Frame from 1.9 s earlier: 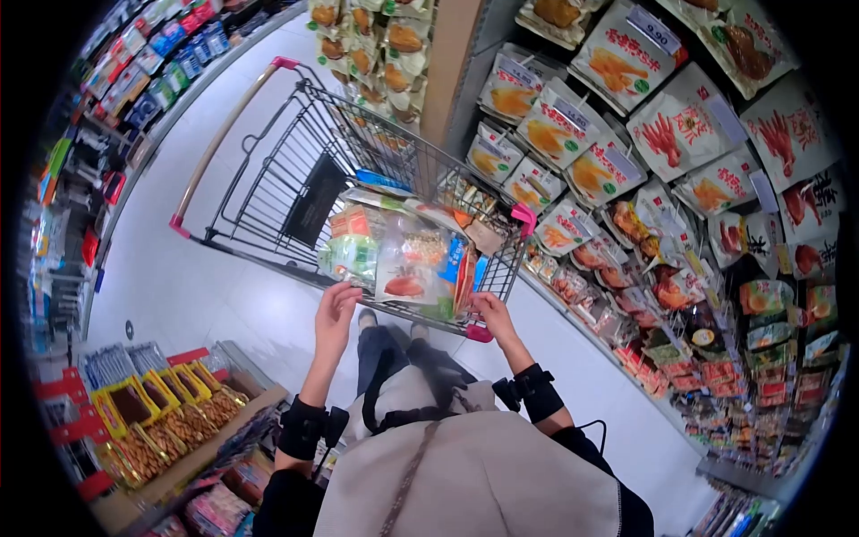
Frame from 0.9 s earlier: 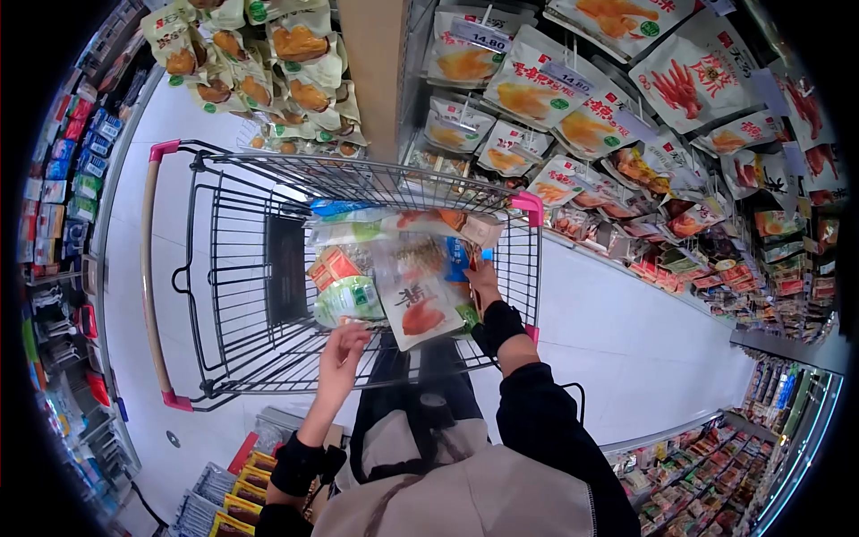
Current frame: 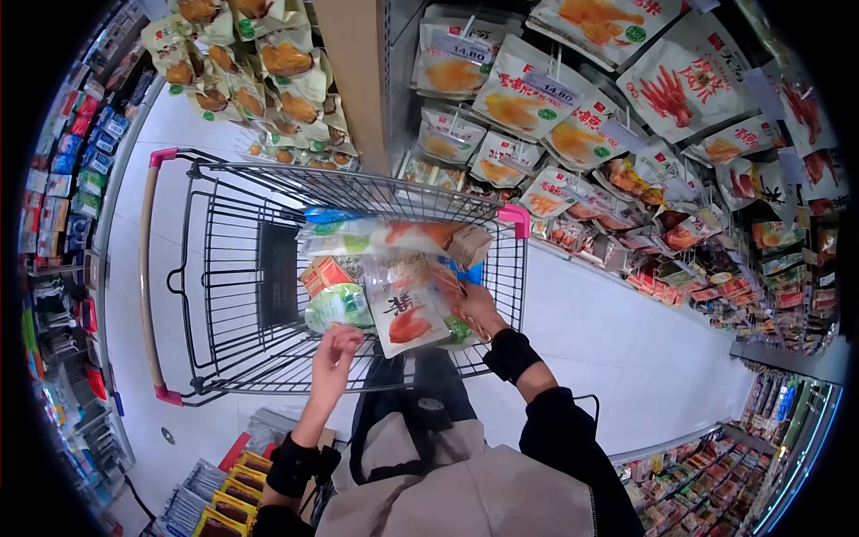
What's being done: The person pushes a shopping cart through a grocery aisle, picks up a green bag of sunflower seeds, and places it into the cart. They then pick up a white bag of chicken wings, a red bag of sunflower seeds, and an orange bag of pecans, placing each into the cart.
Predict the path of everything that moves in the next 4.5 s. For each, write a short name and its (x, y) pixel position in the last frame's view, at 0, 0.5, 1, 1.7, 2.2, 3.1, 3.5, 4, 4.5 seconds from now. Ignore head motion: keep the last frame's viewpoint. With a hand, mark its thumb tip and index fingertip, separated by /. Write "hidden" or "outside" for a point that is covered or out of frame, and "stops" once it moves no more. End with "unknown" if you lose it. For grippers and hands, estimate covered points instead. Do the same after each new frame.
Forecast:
red and tan sunflower seed bag: (450, 286) (463, 324) (449, 358) (447, 358) (303, 322) (333, 298) (337, 314) (330, 306) (328, 304)
left hand: (352, 343)/(352, 329) (372, 378)/(362, 328) (403, 434)/(388, 366) (406, 433)/(390, 367) (281, 343)/(271, 327) (325, 313)/(319, 294) (325, 314)/(324, 307) (305, 298)/(309, 292) (288, 290)/(286, 275)
right hand: (452, 294)/(458, 287) (508, 336)/(495, 310) (525, 380)/(497, 347) (522, 376)/(490, 348) (549, 334)/(531, 321) (505, 349)/(494, 345) (494, 349)/(482, 345) (485, 348)/(473, 346) (425, 337)/(419, 331)

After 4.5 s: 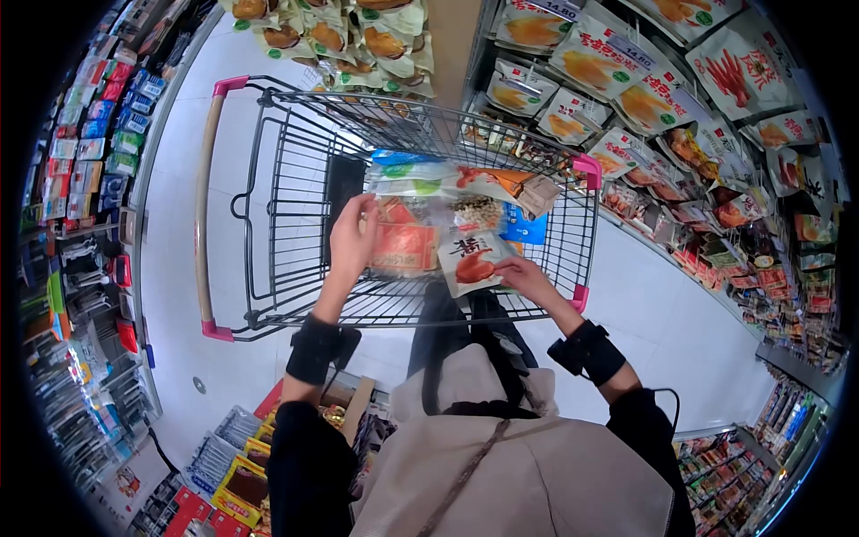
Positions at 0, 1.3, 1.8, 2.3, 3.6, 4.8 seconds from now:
small narrow white chicken snack packet: hidden hidden hidden hidden (557, 294) (611, 348)
left hand: (374, 212)/(371, 198) (349, 287)/(345, 276) (349, 286)/(345, 275) (350, 285)/(348, 275) (496, 315)/(498, 280) (549, 372)/(540, 371)
right hand: (502, 273)/(497, 267) (434, 268)/(435, 268) (434, 267)/(435, 268) (429, 273)/(430, 272) (620, 281)/(612, 278) (669, 328)/(660, 319)

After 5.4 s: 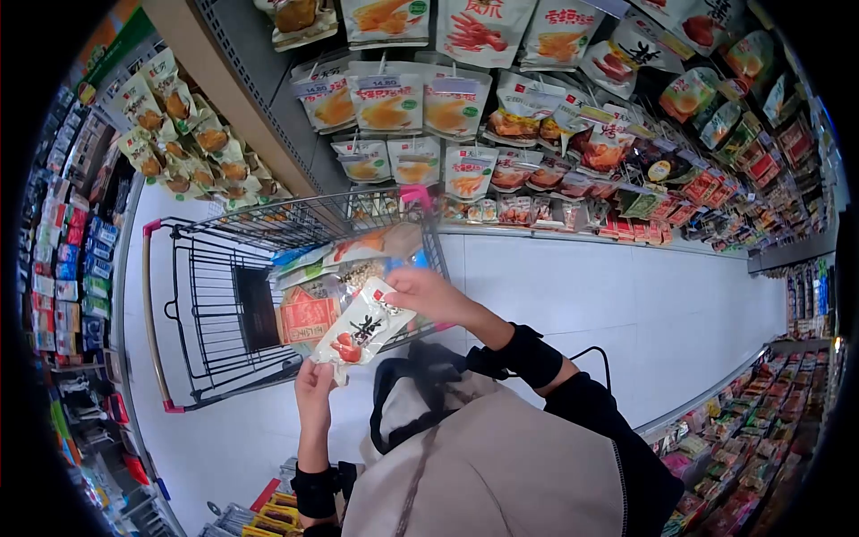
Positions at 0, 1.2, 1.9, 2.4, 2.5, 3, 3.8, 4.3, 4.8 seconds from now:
small narrow white chicken snack packet: (362, 326) (551, 426) (693, 387) (710, 331) (711, 316) (705, 271) (682, 236) (630, 240) (621, 220)
left hand: (327, 362)/(330, 354) (502, 435)/(494, 433) (665, 387)/(661, 378) (682, 333)/(677, 321) (683, 319)/(677, 307) (680, 281)/(672, 272) (686, 265)/(678, 260) (653, 278)/(647, 276) (631, 277)/(627, 276)
right hand: (387, 297)/(385, 296) (577, 411)/(570, 409) (694, 386)/(688, 381) (709, 340)/(706, 333) (710, 328)/(707, 320) (709, 284)/(705, 275) (679, 246)/(683, 244) (631, 248)/(633, 247) (620, 228)/(622, 227)

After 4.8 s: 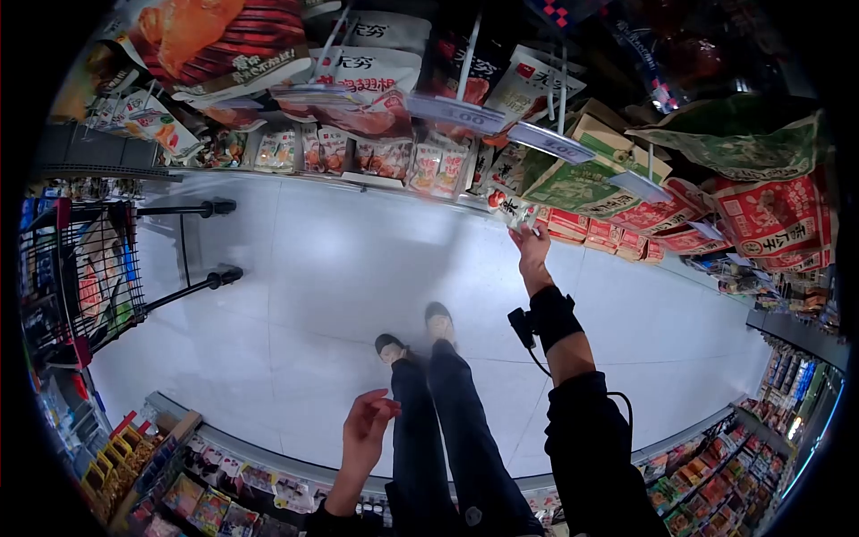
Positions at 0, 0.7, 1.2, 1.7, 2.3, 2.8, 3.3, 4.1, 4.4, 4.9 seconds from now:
small narrow white chicken snack packet: (515, 211) (496, 184) (494, 180) (494, 180) hidden hidden hidden hidden hidden hidden
left hand: (386, 406)/(386, 392) (403, 370)/(403, 359) (406, 368)/(408, 358) (407, 387)/(409, 371) outside unknown
right hand: (522, 224)/(528, 223) (522, 195)/(527, 187) (519, 191)/(523, 186) (483, 265)/(478, 261) (476, 389)/(455, 380) (436, 530)/(408, 511) outside/(154, 532) (70, 433)/(77, 433) unknown

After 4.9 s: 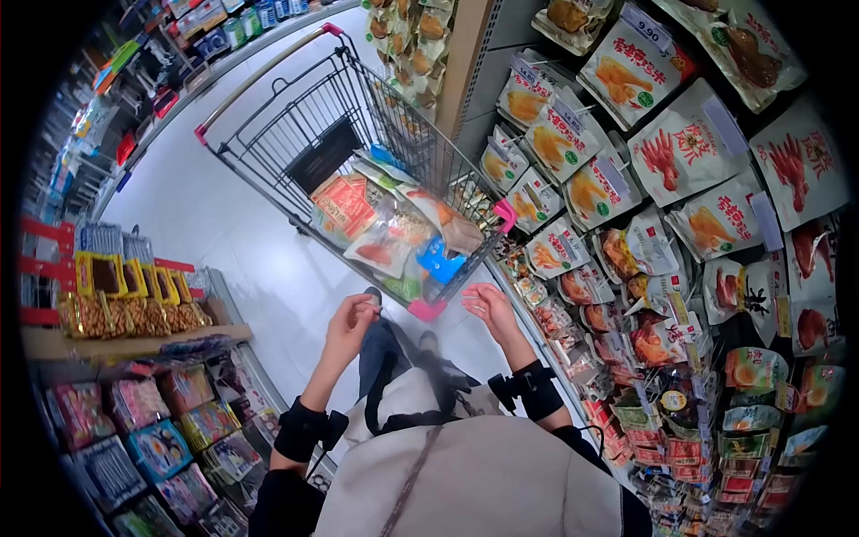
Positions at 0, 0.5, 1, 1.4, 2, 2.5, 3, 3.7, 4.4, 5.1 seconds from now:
orange pecan bag: (455, 228) (455, 228) (454, 214) (455, 220) (436, 199) (471, 211) (532, 286) (547, 473) (587, 519) (628, 525)
left hand: (370, 310)/(372, 298) (352, 217)/(357, 212) (356, 200)/(362, 197) (355, 199)/(359, 197) (359, 195)/(365, 190) (406, 191)/(418, 172) (449, 293)/(483, 259) (476, 485)/(514, 459) (550, 516)/(575, 505) (617, 521)/(627, 513)
right hand: (483, 288)/(471, 287) (432, 236)/(433, 237) (449, 224)/(458, 217) (455, 223)/(464, 217) (457, 212)/(459, 219) (472, 244)/(464, 236) (513, 342)/(510, 324) (501, 524)/(526, 503) outside outside

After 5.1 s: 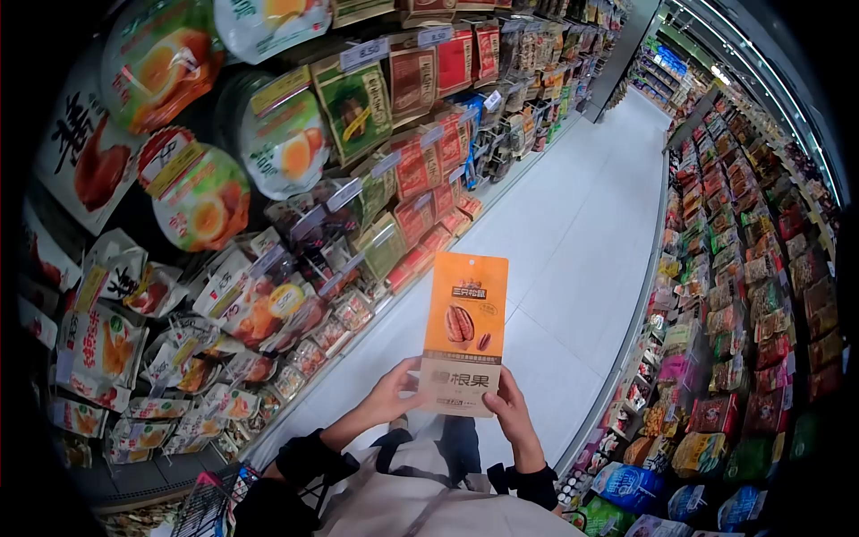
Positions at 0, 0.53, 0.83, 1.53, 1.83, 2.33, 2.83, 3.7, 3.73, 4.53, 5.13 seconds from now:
orange pecan bag: (464, 333) (589, 243) (605, 220) (608, 145) (608, 134) (626, 122) (617, 110) (589, 75) (588, 75) (582, 56) (578, 44)
left hand: (430, 396)/(428, 363) (572, 289)/(562, 263) (596, 254)/(583, 236) (600, 163)/(594, 156) (604, 148)/(595, 141) (627, 135)/(618, 130) (621, 124)/(612, 119) (597, 88)/(584, 80) (597, 87)/(584, 79) (577, 42)/(571, 39) (571, 31)/(568, 30)
right hand: (485, 395)/(488, 361) (610, 287)/(601, 269) (624, 258)/(615, 245) (627, 166)/(620, 162) (625, 153)/(618, 151) (643, 136)/(635, 134) (634, 122)/(627, 120) (602, 85)/(595, 82) (602, 85)/(594, 82) (593, 69)/(583, 63) (586, 55)/(577, 49)

